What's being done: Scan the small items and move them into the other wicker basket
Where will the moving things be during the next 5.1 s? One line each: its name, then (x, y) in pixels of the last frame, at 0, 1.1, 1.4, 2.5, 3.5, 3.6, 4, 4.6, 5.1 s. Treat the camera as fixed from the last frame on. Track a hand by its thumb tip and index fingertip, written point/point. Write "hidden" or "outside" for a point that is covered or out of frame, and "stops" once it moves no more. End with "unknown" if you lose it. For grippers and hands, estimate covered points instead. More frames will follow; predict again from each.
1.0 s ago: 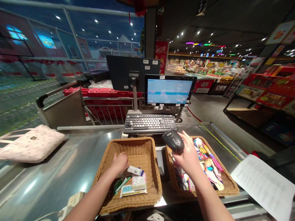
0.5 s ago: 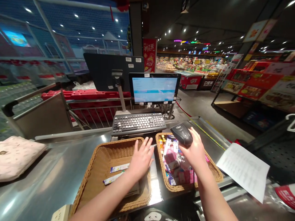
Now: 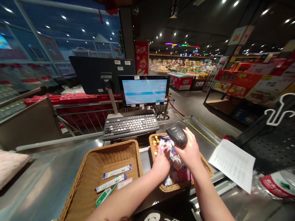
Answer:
black handheld barcode scanner: (177, 135) (154, 130) (152, 131) (142, 139) (150, 136) (157, 133) (169, 132) (173, 133) (173, 134)
slim white and blue pen refill packet: (162, 145) (136, 116) (135, 117) (123, 148) (122, 173) (115, 176) stops
flat pink stationery packet: hidden hidden hidden hidden hidden hidden (166, 153) (168, 154) (157, 134)
left hand: (171, 160)/(173, 155) (126, 122)/(126, 122) (124, 123)/(125, 122) (114, 152)/(116, 151) (122, 171)/(122, 170) (136, 166)/(134, 157) (169, 168)/(168, 150) (166, 165)/(166, 149) (152, 141)/(153, 128)
right hand: (176, 143)/(179, 132) (156, 139)/(154, 127) (155, 141)/(152, 130) (145, 149)/(142, 138) (152, 145)/(151, 133) (158, 142)/(158, 130) (170, 141)/(171, 129) (174, 140)/(175, 129) (174, 142)/(175, 130)

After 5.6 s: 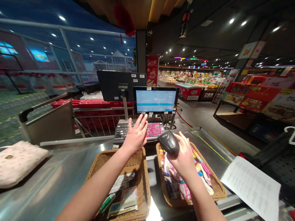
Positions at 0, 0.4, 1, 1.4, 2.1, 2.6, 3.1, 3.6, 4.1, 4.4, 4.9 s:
black handheld barcode scanner: (169, 143) (166, 144) (158, 146) (152, 148) (147, 151) (151, 149) (184, 141) (189, 143) (187, 143) (175, 146) (162, 148)
flat pink stationery packet: (153, 130) (148, 130) (138, 137) (131, 147) (126, 170) (124, 185) stops
slim white and blue pen refill packet: hidden hidden hidden hidden hidden hidden (167, 156) (172, 155) (171, 141) (157, 129) (148, 129)
left hand: (145, 136)/(149, 124) (141, 136)/(144, 123) (132, 143)/(135, 130) (124, 153)/(128, 139) (120, 178)/(125, 163) (117, 196)/(123, 179) (159, 164)/(156, 156) (171, 163)/(169, 157) (166, 148)/(165, 146) (151, 135)/(152, 134) (140, 133)/(142, 133)
right hand: (171, 152)/(169, 140) (167, 153)/(165, 141) (161, 156)/(158, 144) (155, 157)/(153, 146) (150, 161)/(146, 151) (155, 158)/(151, 148) (182, 149)/(184, 139) (190, 151)/(190, 140) (186, 151)/(188, 138) (176, 154)/(176, 143) (164, 157)/(161, 145)

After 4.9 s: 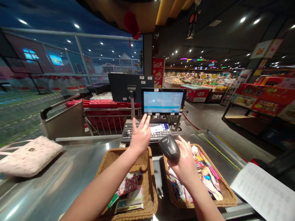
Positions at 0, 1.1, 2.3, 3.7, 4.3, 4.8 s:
black handheld barcode scanner: (169, 148) (162, 147) (162, 148) (201, 146) (183, 148) (176, 149)
slim white and blue pen refill packet: (156, 129) (143, 136) (132, 179) (133, 175) stops
flat pink stationery packet: hidden hidden hidden (188, 148) (171, 131) (159, 133)
left hand: (148, 132)/(150, 133) (135, 141)/(138, 141) (124, 182)/(127, 180) (176, 157)/(176, 147) (157, 138)/(160, 127) (151, 140)/(153, 128)
right hand: (172, 157)/(169, 145) (165, 156)/(163, 145) (165, 158)/(162, 145) (201, 154)/(204, 142) (184, 156)/(183, 145) (178, 158)/(177, 144)

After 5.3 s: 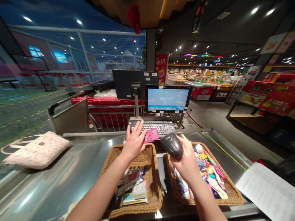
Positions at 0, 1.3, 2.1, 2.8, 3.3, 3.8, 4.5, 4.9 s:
black handheld barcode scanner: (172, 145) (163, 150) (212, 146) (210, 146) (194, 144) (167, 146) (168, 145) (165, 146)
flat pink stationery packet: (151, 135) (130, 177) stops
narrow pink and yellow stationery packet: hidden hidden (191, 145) (191, 144) (176, 128) (154, 126) (153, 128) (146, 136)
left hand: (145, 142)/(147, 130) (124, 184)/(128, 175) (181, 159)/(180, 153) (182, 156)/(181, 153) (165, 136)/(163, 132) (148, 132)/(147, 127) (146, 134)/(146, 129) (140, 142)/(139, 138)
right hand: (174, 155)/(172, 141) (166, 158)/(164, 145) (208, 153)/(212, 142) (208, 153)/(212, 141) (193, 152)/(195, 138) (172, 156)/(166, 141) (171, 154)/(168, 140) (167, 155)/(164, 142)

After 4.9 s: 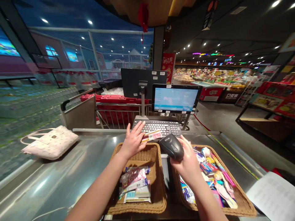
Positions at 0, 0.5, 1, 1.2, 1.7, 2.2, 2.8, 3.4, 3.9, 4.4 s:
black handheld barcode scanner: (171, 147) (164, 147) (161, 147) (163, 149) (210, 147) (223, 154) (215, 152) (196, 153) (188, 150) (174, 148)
narrow pink and yellow stationery packet: (153, 136) (138, 152) (131, 167) stops
slim white and blue pen refill packet: hidden hidden hidden hidden hidden (195, 149) (195, 131) (183, 124) (172, 129) (146, 145)
left hand: (146, 141)/(145, 137) (133, 157)/(134, 155) (129, 173)/(130, 167) (132, 175)/(132, 166) (186, 161)/(186, 157) (200, 170)/(198, 164) (188, 137)/(185, 135) (176, 129)/(174, 128) (164, 134)/(164, 132) (141, 150)/(142, 148)
right hand: (174, 157)/(171, 143) (167, 157)/(163, 144) (165, 157)/(160, 146) (167, 158)/(163, 146) (206, 154)/(210, 145) (219, 159)/(225, 149) (213, 159)/(219, 146) (197, 162)/(197, 149) (188, 158)/(189, 146) (175, 156)/(175, 144)

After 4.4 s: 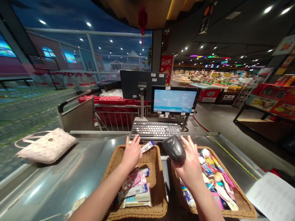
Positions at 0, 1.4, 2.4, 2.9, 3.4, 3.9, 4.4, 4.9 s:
black handheld barcode scanner: (174, 150) (218, 150) (234, 159) (241, 164) (231, 161) (199, 150) (188, 152) (180, 156)
slim white and blue pen refill packet: (146, 147) (136, 173) (136, 173) (136, 173) hidden hidden hidden hidden
small cream loop-shaped item: hidden hidden hidden (198, 158) (201, 142) (186, 123) (170, 125) (153, 148)
left hand: (141, 153)/(141, 150) (185, 171)/(181, 161) (197, 181)/(196, 174) (195, 172)/(195, 168) (194, 140)/(196, 136) (177, 125)/(181, 118) (162, 128)/(165, 120) (147, 151)/(149, 145)
right hand: (175, 158)/(175, 146) (212, 156)/(223, 142) (226, 164)/(240, 152) (234, 170)/(248, 156) (224, 167)/(239, 152) (198, 160)/(203, 143) (187, 161)/(189, 146) (181, 168)/(181, 151)

